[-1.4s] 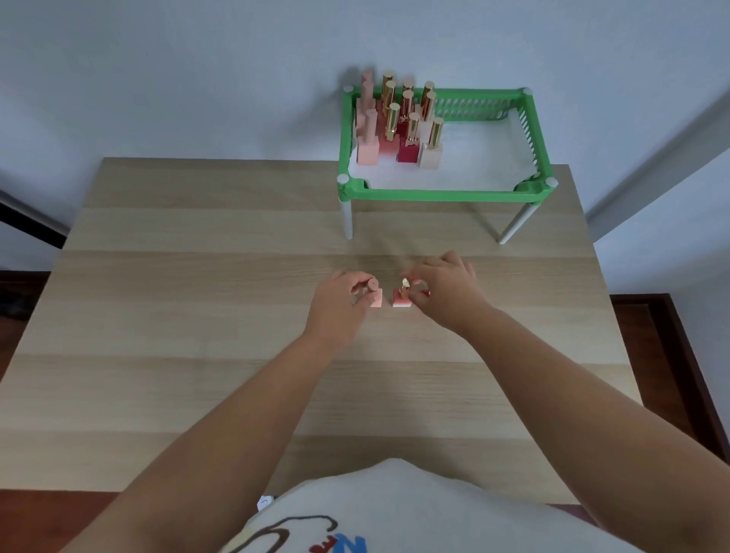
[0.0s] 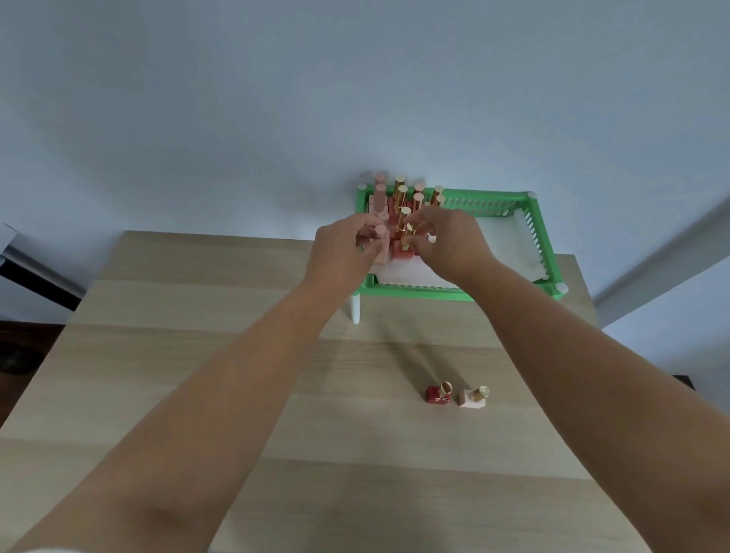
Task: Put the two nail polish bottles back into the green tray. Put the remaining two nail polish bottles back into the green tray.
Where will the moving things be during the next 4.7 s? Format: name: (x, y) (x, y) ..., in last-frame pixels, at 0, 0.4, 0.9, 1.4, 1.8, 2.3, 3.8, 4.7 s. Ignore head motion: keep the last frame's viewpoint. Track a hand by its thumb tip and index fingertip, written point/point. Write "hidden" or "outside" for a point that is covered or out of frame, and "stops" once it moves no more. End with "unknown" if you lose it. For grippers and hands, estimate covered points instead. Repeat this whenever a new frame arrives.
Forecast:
light pink nail polish bottle with pink cap: (381, 247) (382, 248) (383, 247) (383, 237) (382, 230) (384, 232) (376, 222) (376, 222)
coral nail polish bottle with gold cap: (403, 244) (401, 247) (402, 242) (400, 236) (400, 229) (400, 230) (398, 216) (398, 216)
dark red nail polish bottle with gold cap: (438, 393) (438, 393) (438, 393) (438, 393) (438, 393) (438, 393) (439, 390) (432, 256)
cream nail polish bottle with gold cap: (473, 398) (473, 398) (473, 398) (473, 398) (473, 398) (473, 398) (474, 396) (487, 257)
left hand: (381, 247)/(387, 233) (382, 246)/(387, 233) (382, 255)/(376, 203) (380, 243)/(380, 204) (376, 232)/(376, 201) (376, 232)/(371, 200) (440, 390)/(445, 381) (431, 248)/(438, 232)
right hand: (410, 237)/(404, 222) (406, 240)/(400, 223) (403, 255)/(396, 196) (397, 243)/(390, 193) (394, 235)/(391, 188) (398, 238)/(396, 186) (481, 396)/(475, 382) (498, 254)/(493, 239)

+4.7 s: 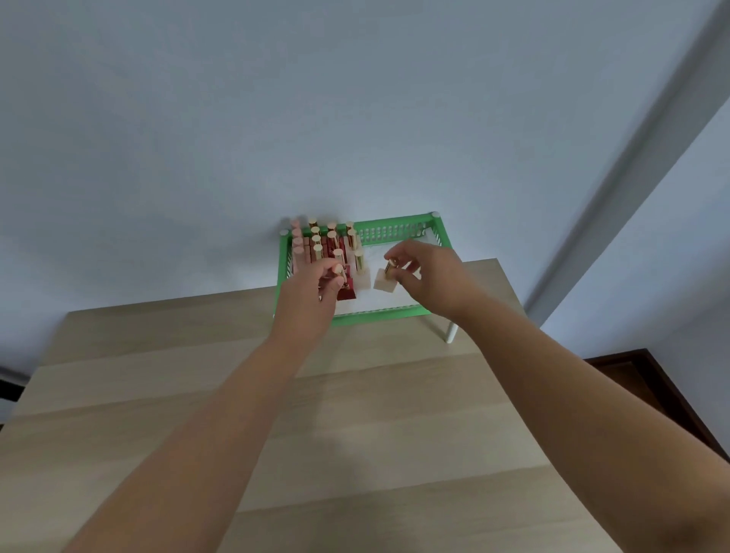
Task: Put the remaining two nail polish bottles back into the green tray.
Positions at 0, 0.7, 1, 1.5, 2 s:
dark red nail polish bottle with gold cap: (343, 285) (339, 278) (338, 275) stops
cream nail polish bottle with gold cap: (387, 277) (360, 275) (361, 275) (360, 272) (356, 267)
left hand: (337, 278)/(342, 263) (335, 274)/(334, 258) (334, 278)/(331, 250) stops
right hand: (394, 273)/(388, 260) (364, 274)/(362, 257) (363, 292)/(368, 253) (360, 286)/(361, 257) (355, 278)/(358, 254)

